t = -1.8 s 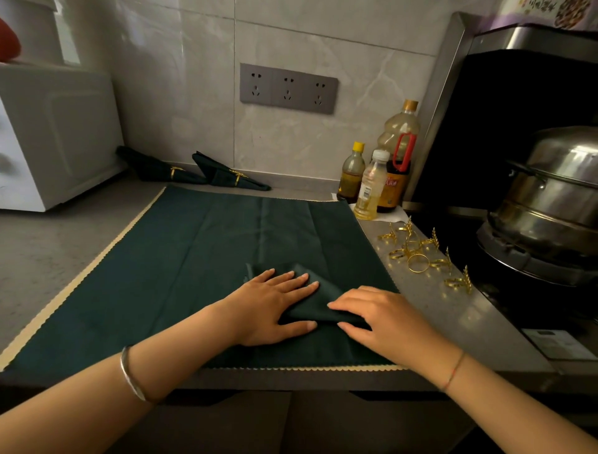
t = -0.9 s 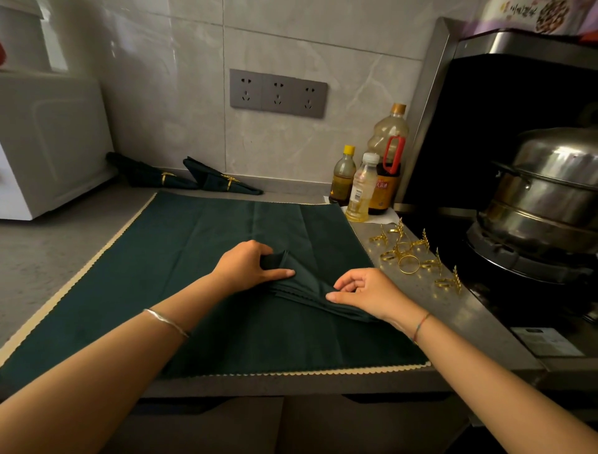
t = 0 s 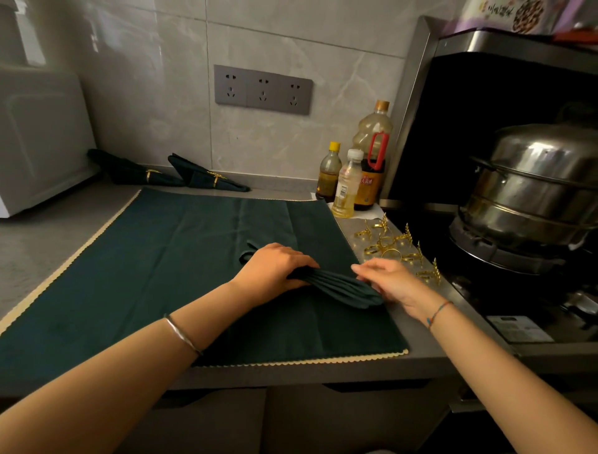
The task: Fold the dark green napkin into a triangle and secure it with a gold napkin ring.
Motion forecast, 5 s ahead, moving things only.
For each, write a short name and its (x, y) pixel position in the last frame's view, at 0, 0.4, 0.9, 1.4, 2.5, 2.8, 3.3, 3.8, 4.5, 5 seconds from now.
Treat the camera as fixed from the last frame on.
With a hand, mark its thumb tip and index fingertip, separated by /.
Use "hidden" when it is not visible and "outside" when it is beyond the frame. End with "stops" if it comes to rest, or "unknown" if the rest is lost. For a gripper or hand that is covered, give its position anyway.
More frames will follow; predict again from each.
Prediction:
dark green napkin: (318, 278) (309, 258) (292, 249) (275, 231) (279, 252) (280, 251) (284, 253) (275, 238) (270, 171) (259, 179)
gold leaf napkin ring: (391, 253) (391, 253) (394, 249) (342, 224) (299, 252) (298, 250) (296, 250) (303, 244) (289, 178) (276, 184)
left hand: (309, 281)/(318, 262) (310, 258)/(317, 244) (294, 247)/(300, 237) (271, 236)/(275, 221) (299, 263)/(306, 226) (301, 257)/(304, 233) (298, 260)/(299, 236) (262, 236)/(263, 220) (240, 198)/(233, 190) (239, 202)/(235, 193)
right hand: (350, 266)/(353, 271) (381, 257)/(400, 239) (382, 255)/(390, 246) (334, 230)/(340, 212) (308, 257)/(310, 245) (307, 257)/(307, 245) (314, 254)/(315, 247) (294, 255)/(293, 237) (284, 180)/(288, 174) (273, 187)/(279, 182)

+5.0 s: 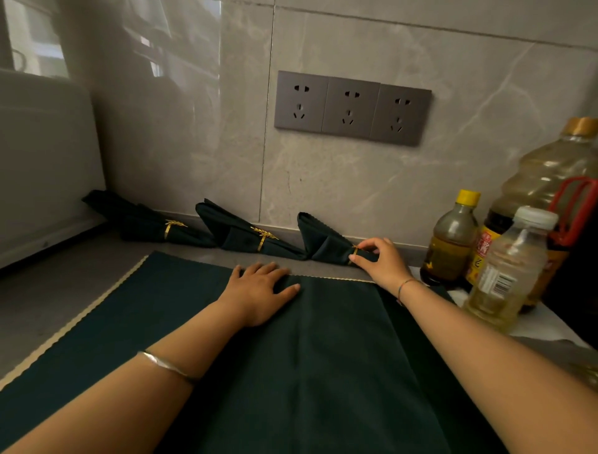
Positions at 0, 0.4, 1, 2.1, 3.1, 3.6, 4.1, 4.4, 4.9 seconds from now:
dark green napkin: (290, 351) (290, 351) (290, 351) (290, 351) (286, 395) (307, 429) outside (314, 421) (311, 404)
left hand: (297, 285)/(290, 264) (297, 284)/(289, 265) outside/(313, 368) unknown
right hand: (349, 256)/(358, 248) (360, 263)/(369, 247) (414, 433)/(402, 370) unknown

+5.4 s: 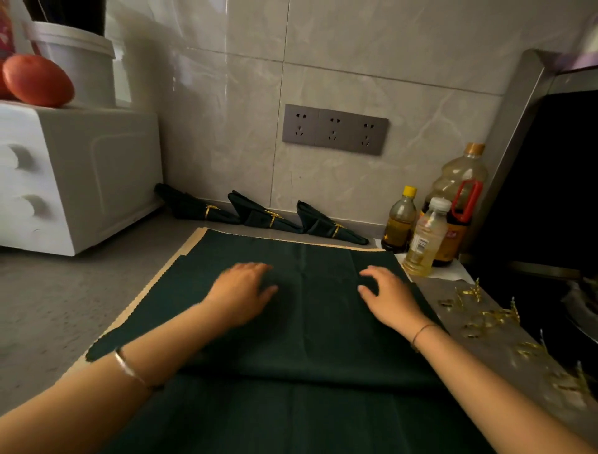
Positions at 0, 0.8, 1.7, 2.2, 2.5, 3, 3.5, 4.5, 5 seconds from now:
dark green napkin: (304, 314) (304, 314) (304, 314) (314, 330) (316, 344) (295, 343) (290, 343) (312, 354) (317, 354)
left hand: (276, 283)/(271, 259) (273, 325)/(252, 292) (270, 402)/(275, 338) (255, 386)/(282, 347) (239, 347)/(235, 321) (219, 332)/(208, 299) (216, 323)/(180, 279) (220, 375)/(217, 331) (236, 329)/(237, 303)
right hand: (359, 284)/(359, 268) (322, 335)/(324, 308) (381, 397)/(367, 346) (419, 404)/(389, 364) (388, 399)/(379, 377) (283, 286)/(300, 278) (197, 273)/(198, 265) (291, 394)/(272, 377) (284, 415)/(275, 393)

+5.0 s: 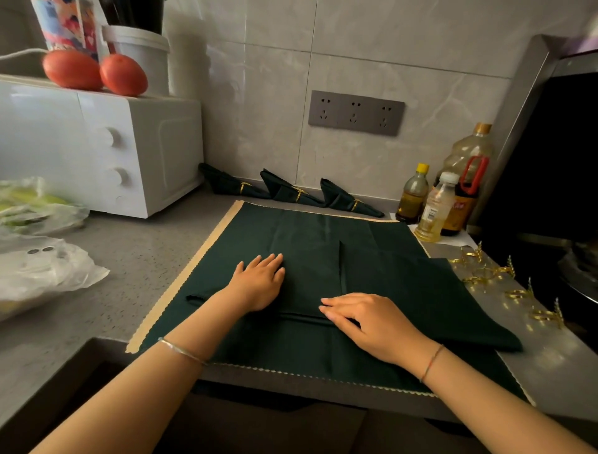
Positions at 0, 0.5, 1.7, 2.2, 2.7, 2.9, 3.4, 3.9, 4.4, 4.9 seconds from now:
dark green napkin: (344, 283) (344, 283) (344, 283) (344, 288) (364, 289) (365, 291) (360, 290) stops
left hand: (283, 267)/(280, 252) (288, 273)/(284, 252) (330, 273)/(311, 250) (329, 275)/(314, 250) (349, 278)/(343, 257) (350, 279)/(348, 256) (357, 285)/(355, 263) (356, 284)/(350, 260) (355, 285)/(351, 262) (366, 308)/(365, 284)
right hand: (326, 314)/(316, 307) (295, 257)/(289, 243) (350, 255)/(363, 243) (425, 261)/(427, 251) (383, 291)/(379, 286) (371, 314)/(363, 309) (373, 298)/(361, 297) (361, 274)/(355, 258) (448, 329)/(434, 299) (426, 343)/(407, 308)

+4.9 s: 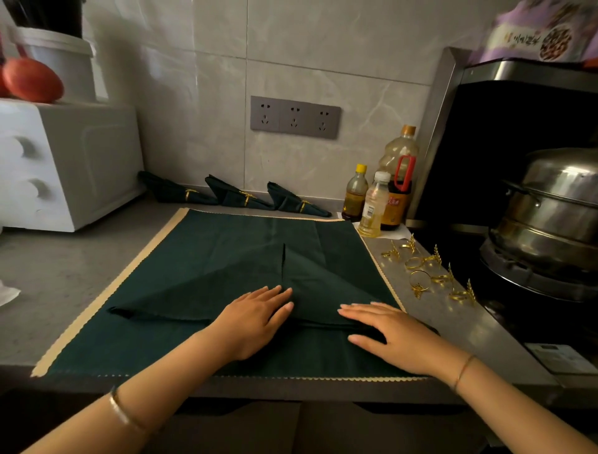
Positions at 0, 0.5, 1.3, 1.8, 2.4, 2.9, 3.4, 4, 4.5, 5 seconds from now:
dark green napkin: (282, 286) (282, 286) (275, 287) (267, 278) (267, 280) (267, 280) (267, 280) (269, 287) (288, 305) (291, 295)
left hand: (292, 305)/(296, 283) (286, 342)/(297, 305) (286, 353)/(294, 321) (289, 320)/(299, 291) (292, 340)/(293, 298) (299, 349)/(295, 300) (269, 318)/(271, 285) (248, 294)/(265, 284) (232, 319)/(254, 307) (245, 305)/(251, 308)
right hand: (346, 333)/(332, 301) (335, 328)/(320, 302) (352, 236)/(352, 223) (292, 251)/(296, 243) (302, 275)/(289, 262) (325, 304)/(313, 282) (292, 321)/(278, 300) (296, 314)/(289, 318) (344, 334)/(337, 333) (334, 326)/(336, 332)

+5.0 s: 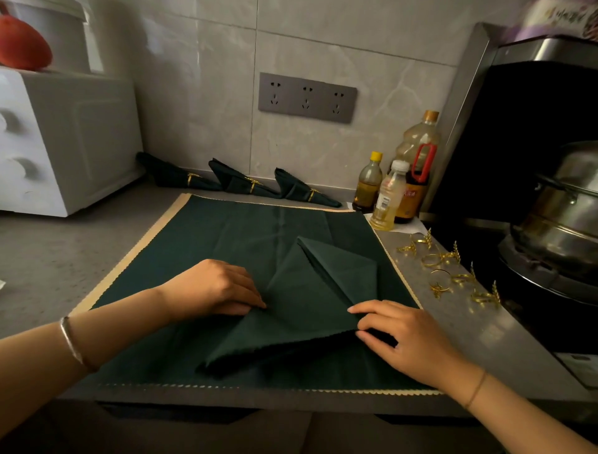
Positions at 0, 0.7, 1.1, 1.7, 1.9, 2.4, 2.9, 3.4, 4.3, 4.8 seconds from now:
dark green napkin: (308, 295) (324, 282) (321, 288) (330, 285) (331, 285) (326, 286) (326, 286) (330, 284) (323, 278) (313, 281)
left hand: (258, 305)/(264, 307) (281, 273)/(275, 282) (284, 244)/(281, 245) (318, 286)/(294, 257) (316, 288)/(296, 261) (313, 288)/(296, 261) (316, 295)/(323, 270) (311, 295)/(323, 272) (316, 292)/(325, 276) (301, 253)/(290, 248)
right hand: (356, 331)/(356, 336) (360, 253)/(359, 250) (352, 281)/(359, 270) (361, 258)/(368, 247) (359, 261)/(365, 249) (327, 275)/(322, 256) (345, 258)/(343, 241) (374, 311)/(353, 293) (351, 284)/(357, 281) (345, 284)/(350, 279)

